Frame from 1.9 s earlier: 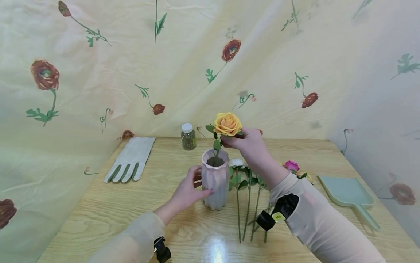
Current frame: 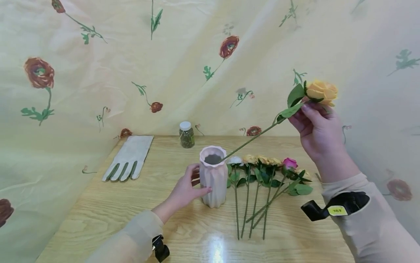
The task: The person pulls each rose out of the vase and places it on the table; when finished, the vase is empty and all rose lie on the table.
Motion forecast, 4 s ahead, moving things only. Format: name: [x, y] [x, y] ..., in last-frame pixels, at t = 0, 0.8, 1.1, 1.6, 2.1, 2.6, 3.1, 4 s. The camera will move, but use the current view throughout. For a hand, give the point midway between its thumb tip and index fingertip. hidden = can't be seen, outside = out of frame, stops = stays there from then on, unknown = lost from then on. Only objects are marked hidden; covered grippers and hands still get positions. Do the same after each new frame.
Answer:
yellow rose with long stem: [314, 94] [324, 118] [321, 130] [318, 151] [317, 164] [314, 174] [313, 183] hidden
right hand: [311, 103] [324, 125] [321, 137] [319, 158] [319, 170] [315, 179] [313, 187] unknown

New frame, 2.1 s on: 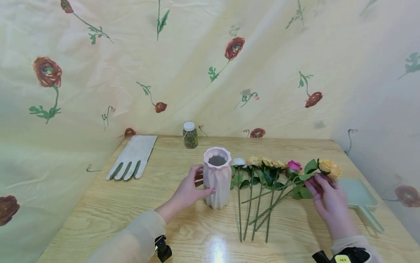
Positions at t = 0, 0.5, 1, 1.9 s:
yellow rose with long stem: [322, 168] [319, 178] [317, 186] hidden
right hand: [324, 174] [319, 183] [318, 191] unknown

